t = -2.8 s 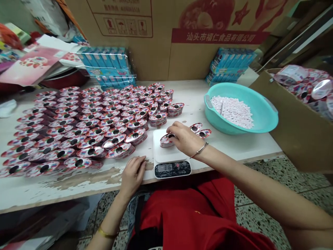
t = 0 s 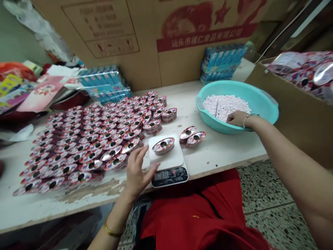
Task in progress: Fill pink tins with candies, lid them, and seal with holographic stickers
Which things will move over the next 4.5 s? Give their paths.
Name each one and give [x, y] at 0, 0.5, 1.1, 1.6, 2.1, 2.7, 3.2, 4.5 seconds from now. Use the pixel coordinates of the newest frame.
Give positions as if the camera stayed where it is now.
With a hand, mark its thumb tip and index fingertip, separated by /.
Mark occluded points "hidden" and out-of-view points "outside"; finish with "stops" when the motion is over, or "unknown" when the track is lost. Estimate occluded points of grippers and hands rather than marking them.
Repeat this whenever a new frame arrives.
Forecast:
pink oval tin: [163, 146] [170, 111] stops
pink oval tin: [187, 133] [187, 133] [190, 122] [164, 146] [163, 148] [163, 148] [164, 145] [164, 145]
handful of pale pink candies: hidden hidden [228, 116] [239, 112] [173, 139] [161, 147] [184, 155] [188, 158]
left hand: [157, 162]/[151, 146] [173, 121]/[175, 113] [185, 128]/[189, 116] [160, 154]/[159, 136] [143, 171]/[140, 163] [143, 171]/[141, 162] [167, 150]/[163, 140] [167, 150]/[162, 143]
right hand: [229, 124]/[229, 124] [232, 118]/[229, 118] [228, 123]/[224, 120] [235, 109]/[238, 108] [170, 140]/[172, 138] [160, 144]/[162, 141] [184, 144]/[181, 149] [186, 146]/[182, 150]

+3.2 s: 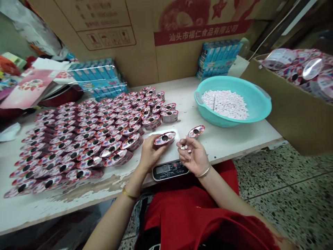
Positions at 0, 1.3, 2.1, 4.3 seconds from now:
pink oval tin: [165, 139] [164, 139] [168, 100] [168, 100]
pink oval tin: [196, 132] [196, 132] [196, 132] [168, 143]
handful of pale pink candies: [185, 147] [189, 151] [194, 160] [202, 171]
left hand: [168, 145]/[163, 134] [168, 144]/[162, 138] [141, 169]/[139, 163] [168, 147]/[170, 132]
right hand: [185, 138]/[183, 142] [187, 139]/[183, 144] [189, 153]/[188, 153] [200, 158]/[194, 162]

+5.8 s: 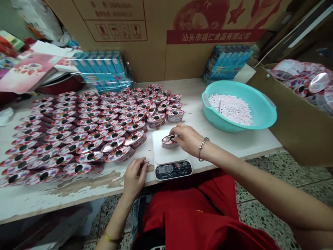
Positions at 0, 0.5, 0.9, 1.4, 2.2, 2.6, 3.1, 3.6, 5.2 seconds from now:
pink oval tin: [170, 140] [170, 140] [170, 140] [170, 140] [170, 140] [170, 140] [187, 107] [178, 85] hidden
white digital scale: [171, 155] [171, 155] [171, 155] [171, 155] [171, 155] [171, 155] [171, 155] [171, 155] outside
handful of pale pink candies: [189, 133] [190, 126] [201, 137] hidden hidden hidden hidden hidden hidden
left hand: [147, 164]/[147, 159] [147, 164]/[147, 159] [147, 164]/[147, 159] [166, 153]/[165, 139] [147, 165]/[146, 155] [148, 163]/[147, 154] [187, 110]/[190, 100] [188, 83]/[181, 80] outside
right hand: [174, 137]/[170, 137] [183, 121]/[182, 122] [198, 133]/[199, 133] [185, 128]/[186, 133] [206, 130]/[206, 133] [210, 135]/[209, 137] [210, 133]/[206, 136] [212, 130]/[206, 134] unknown

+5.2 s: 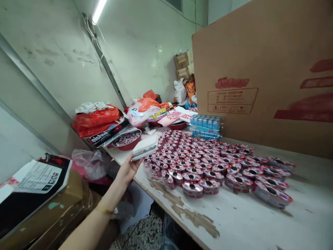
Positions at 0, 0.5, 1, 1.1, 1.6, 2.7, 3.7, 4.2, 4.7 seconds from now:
white digital scale: [145, 147] [152, 128] [143, 123] [143, 123] [149, 129] [152, 130] stops
metal bowl of pink lids: [127, 140] [127, 140] [127, 140] [127, 140] [126, 138] [129, 132] [145, 101] stops
handful of pink round lids: hidden hidden hidden hidden hidden [136, 141] [168, 139] [170, 133] [172, 128]
left hand: [133, 153]/[137, 149] [147, 132]/[148, 132] [132, 145]/[133, 147] [125, 145]/[126, 148] [125, 149]/[127, 150] [134, 151]/[133, 155] [163, 122]/[163, 125] [162, 122]/[161, 125] [171, 126]/[171, 129]

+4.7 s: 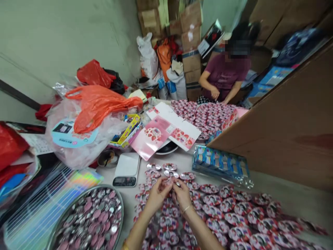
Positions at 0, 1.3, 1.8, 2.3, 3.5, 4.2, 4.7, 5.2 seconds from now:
handful of pink round lids: [174, 187] hidden hidden hidden [169, 206] [166, 204] stops
left hand: [171, 189]/[170, 184] [149, 163]/[147, 163] [150, 167]/[150, 167] [152, 167]/[151, 168] [154, 168]/[152, 167] [158, 183]/[158, 185] [153, 176]/[148, 178] [164, 200]/[165, 201]

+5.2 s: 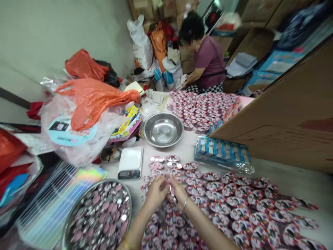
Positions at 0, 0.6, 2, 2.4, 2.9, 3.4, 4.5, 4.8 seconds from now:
handful of pink round lids: [171, 191] [172, 201] [169, 207] [167, 207] [170, 233] [171, 215] [167, 221] [165, 235]
left hand: [169, 188]/[170, 188] [159, 174]/[156, 175] [152, 181]/[146, 180] [169, 202]/[167, 205] [148, 189]/[146, 189] [153, 189]/[149, 186] [153, 197]/[150, 194] [163, 225]/[164, 223]
right hand: [170, 176]/[165, 178] [168, 185]/[166, 187] [165, 188]/[161, 192] [164, 189]/[162, 185] [164, 208]/[165, 218] [170, 190]/[166, 203] [171, 201]/[166, 210] [169, 207]/[165, 217]

